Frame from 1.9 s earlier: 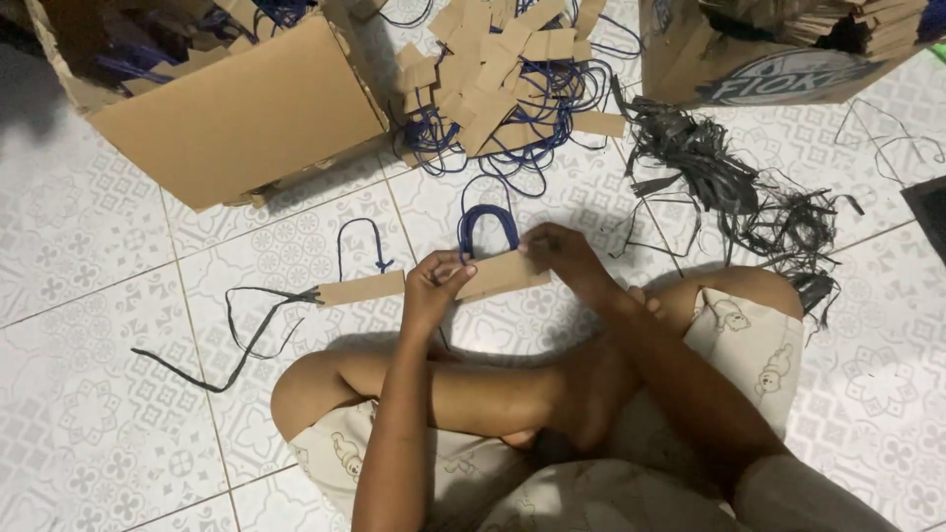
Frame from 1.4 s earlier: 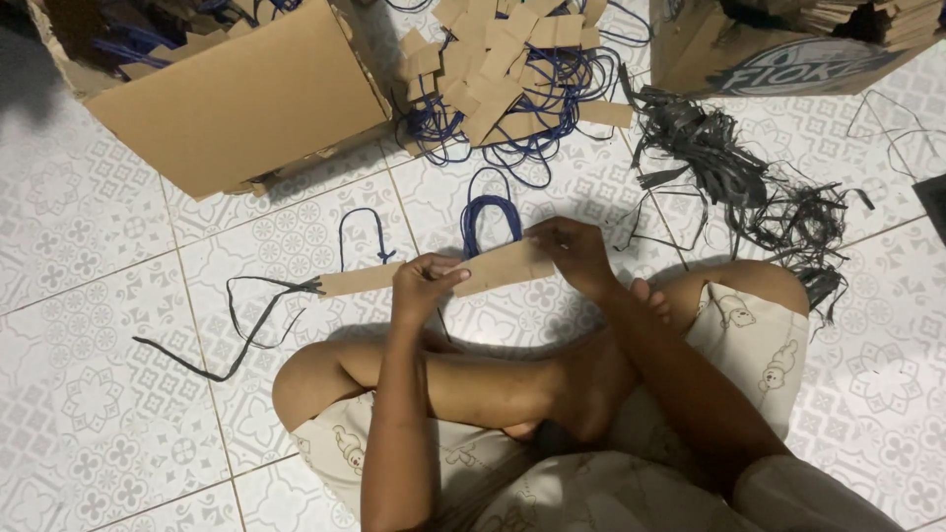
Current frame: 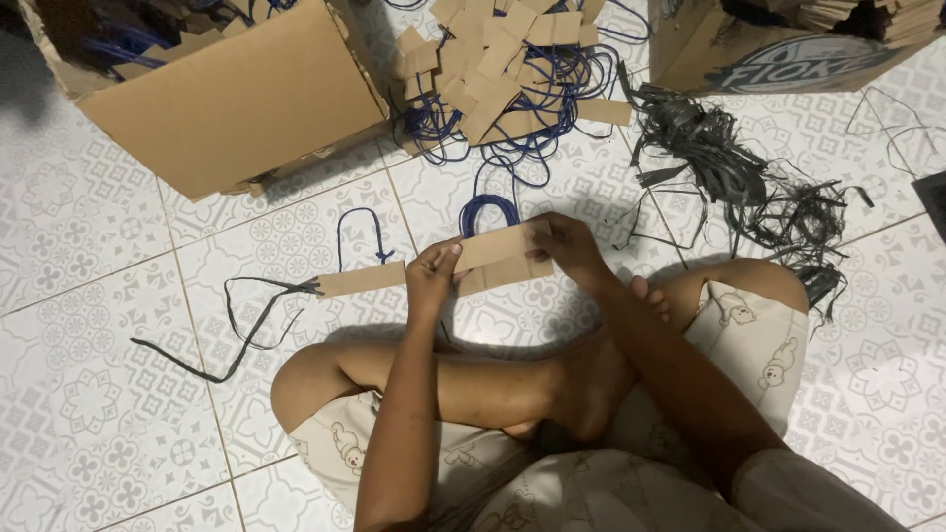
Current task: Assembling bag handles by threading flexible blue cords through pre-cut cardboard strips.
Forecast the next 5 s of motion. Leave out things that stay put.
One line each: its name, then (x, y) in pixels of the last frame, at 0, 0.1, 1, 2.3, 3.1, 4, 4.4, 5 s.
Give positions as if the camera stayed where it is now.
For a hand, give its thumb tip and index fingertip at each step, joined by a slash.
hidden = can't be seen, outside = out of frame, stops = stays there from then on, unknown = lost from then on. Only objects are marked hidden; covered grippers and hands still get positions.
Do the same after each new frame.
cardboard strip with blue cord handle: (492, 247) (493, 247) (492, 277) (497, 282) (501, 272) stops
left hand: (457, 248)/(458, 239) (457, 248)/(459, 239) (455, 251)/(455, 233) (457, 254)/(453, 238) (474, 264)/(458, 244) (477, 273)/(469, 262) (488, 293)/(480, 270) (493, 299)/(487, 251)
right hand: (531, 234)/(529, 223) (530, 231)/(528, 225) (531, 251)/(522, 246) (531, 251)/(523, 247) (537, 249)/(531, 242) (535, 258)/(532, 252) (535, 283)/(527, 257) (541, 270)/(520, 246)

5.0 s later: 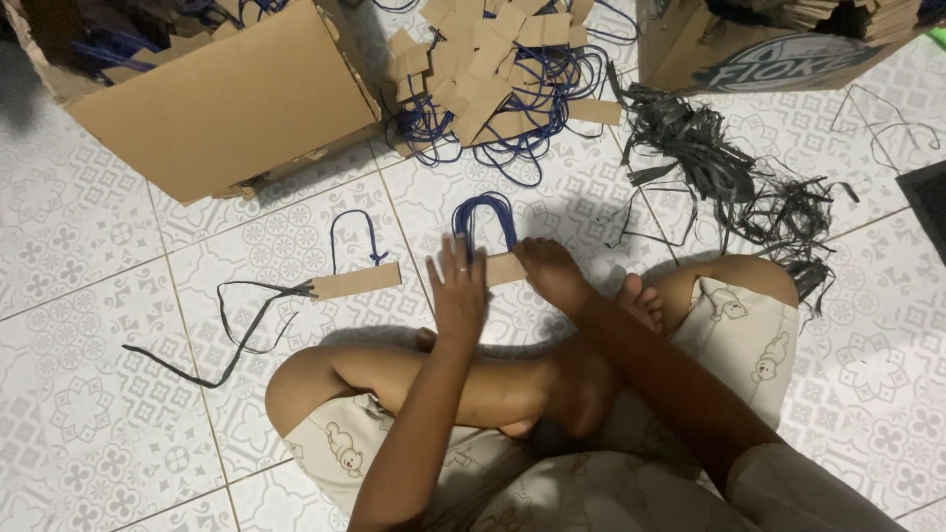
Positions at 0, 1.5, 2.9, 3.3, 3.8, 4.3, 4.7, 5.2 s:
left hand: (487, 298)/(480, 251) (509, 284)/(514, 248) (507, 273)/(500, 250) (519, 299)/(500, 239) (454, 253)/(447, 255) (479, 304)/(447, 252) (458, 278)/(457, 265) (504, 297)/(493, 238)
right hand: (535, 270)/(513, 246) (500, 204)/(502, 203) (542, 277)/(529, 250) (517, 283)/(529, 230) (526, 217)/(543, 233) (519, 290)/(524, 236) (534, 278)/(522, 249) (530, 282)/(527, 237)

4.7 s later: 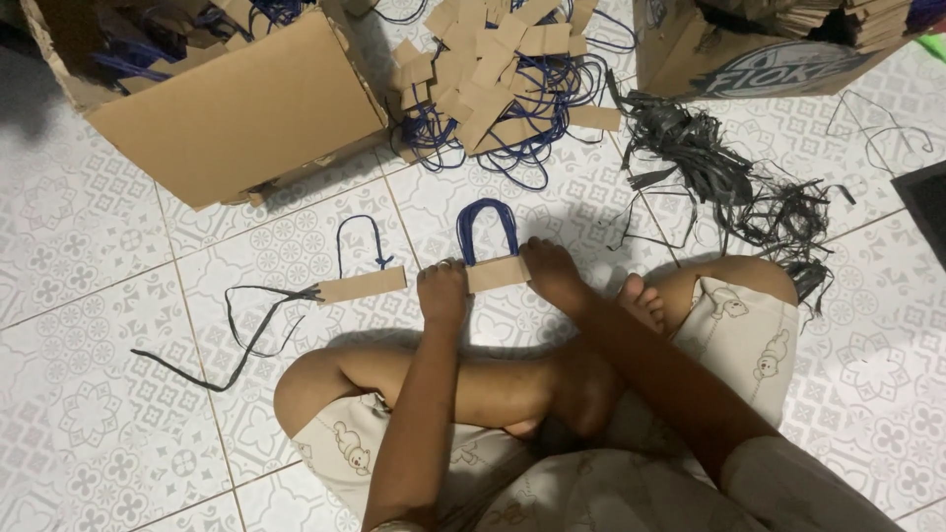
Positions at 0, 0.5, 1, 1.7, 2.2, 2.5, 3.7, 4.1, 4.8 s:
cardboard strip with blue cord handle: (508, 130) (508, 130) (508, 130) (508, 130) (508, 130) (504, 127) (498, 269) (497, 248) (491, 260)
left hand: (458, 279)/(457, 266) (504, 296)/(492, 237) (522, 304)/(506, 251) (461, 246)/(461, 227) (475, 236)/(480, 228) (492, 236)/(492, 225) (457, 235)/(497, 245) (461, 237)/(461, 215) (469, 259)/(464, 256)
right hand: (533, 279)/(521, 250) (529, 281)/(525, 237) (522, 289)/(515, 270) (546, 217)/(542, 213) (529, 189)/(522, 183) (515, 156)/(519, 140) (543, 212)/(533, 210) (513, 239)/(513, 223) (521, 250)/(517, 238)

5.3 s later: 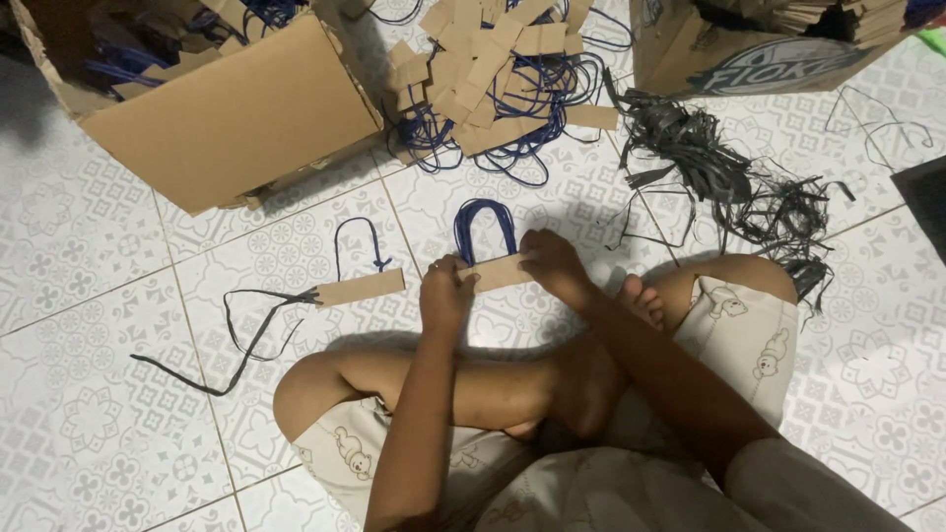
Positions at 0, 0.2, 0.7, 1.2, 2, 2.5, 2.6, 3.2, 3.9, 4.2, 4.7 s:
left hand: (477, 279)/(464, 270) (476, 282)/(461, 269) (479, 303)/(455, 257) (463, 277)/(461, 267) (495, 298)/(482, 245) (499, 293)/(482, 257) (498, 291)/(483, 257) (492, 286)/(483, 261) (489, 297)/(482, 251) (484, 295)/(481, 259) (488, 303)/(480, 244)
right hand: (520, 264)/(519, 254) (521, 265)/(523, 266) (496, 293)/(485, 273) (492, 293)/(481, 273) (494, 234)/(518, 210) (507, 219)/(515, 212) (508, 217)/(514, 210) (475, 218)/(475, 223) (532, 298)/(524, 246) (539, 273)/(527, 249) (528, 295)/(550, 239)

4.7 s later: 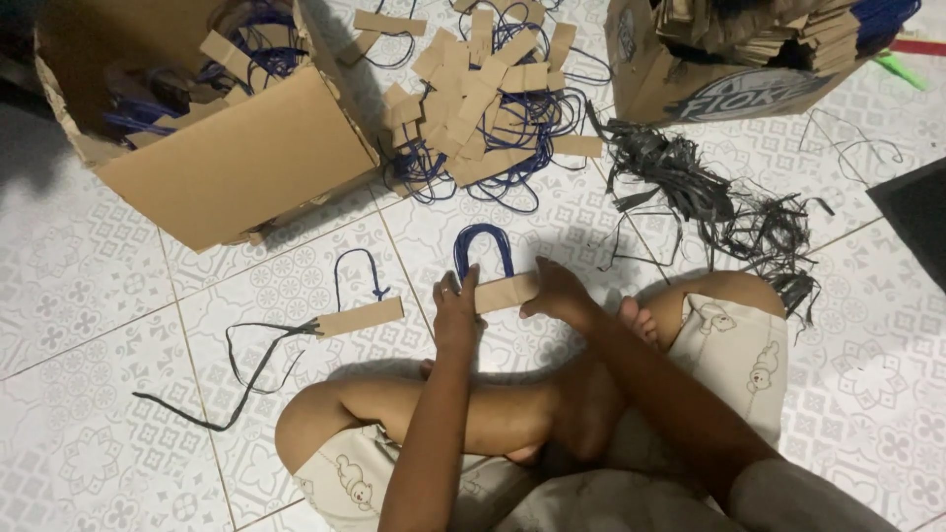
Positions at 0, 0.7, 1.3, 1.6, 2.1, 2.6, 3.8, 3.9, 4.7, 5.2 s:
cardboard strip with blue cord handle: (492, 164) (492, 164) (492, 164) (492, 164) (492, 164) (492, 164) (498, 164) (488, 160) (452, 268) (450, 287)
left hand: (482, 325)/(472, 268) (472, 316)/(474, 283) (520, 324)/(499, 272) (520, 326)/(500, 275) (465, 334)/(439, 283) (458, 320)/(451, 288) (474, 251)/(474, 233) (470, 248)/(474, 229) (461, 260)/(466, 261) (453, 279)/(462, 275)
right hand: (520, 315)/(540, 262) (532, 307)/(516, 274) (510, 292)/(514, 284) (519, 308)/(516, 288) (528, 314)/(523, 261) (529, 305)/(516, 272) (532, 219)/(527, 211) (531, 193)/(534, 199) (541, 204)/(537, 175) (534, 243)/(510, 247)

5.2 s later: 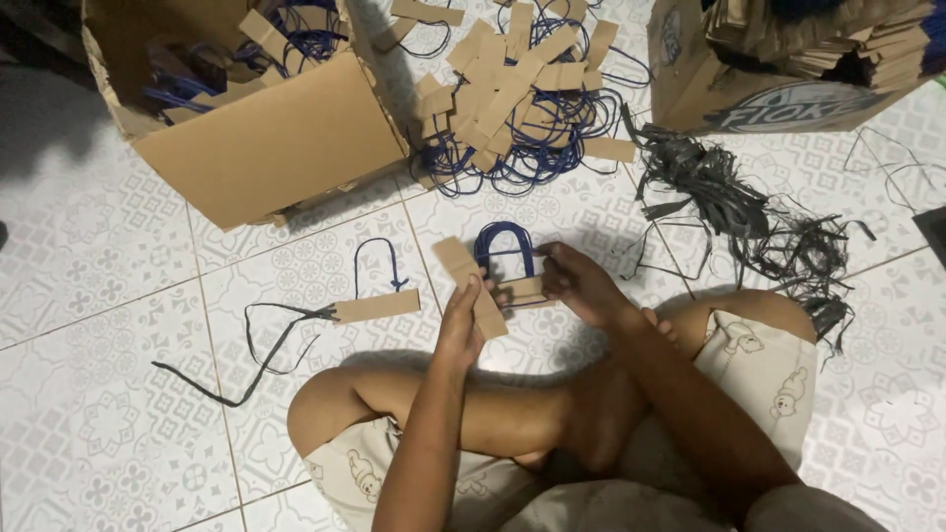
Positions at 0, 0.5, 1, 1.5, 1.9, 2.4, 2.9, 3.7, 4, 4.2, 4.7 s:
cardboard strip with blue cord handle: (470, 285) (475, 292) (474, 282) (505, 290) (512, 297) stops
left hand: (473, 277)/(482, 273) (469, 276)/(485, 271) (477, 278)/(469, 253) (476, 279)/(475, 282) (488, 301)/(473, 286) (501, 308)/(496, 279) (498, 318)/(503, 283) (501, 318)/(499, 280) (503, 318)/(500, 280) (505, 332)/(495, 283) (501, 316)/(497, 280)
right hand: (558, 247)/(533, 249) (554, 245)/(537, 250) (515, 305)/(521, 274) (554, 283)/(548, 271) (547, 280)/(546, 279) (547, 304)/(538, 279) (546, 306)/(539, 281) (549, 300)/(522, 281) (547, 289)/(524, 281) (545, 288)/(522, 281) (543, 300)/(520, 282)

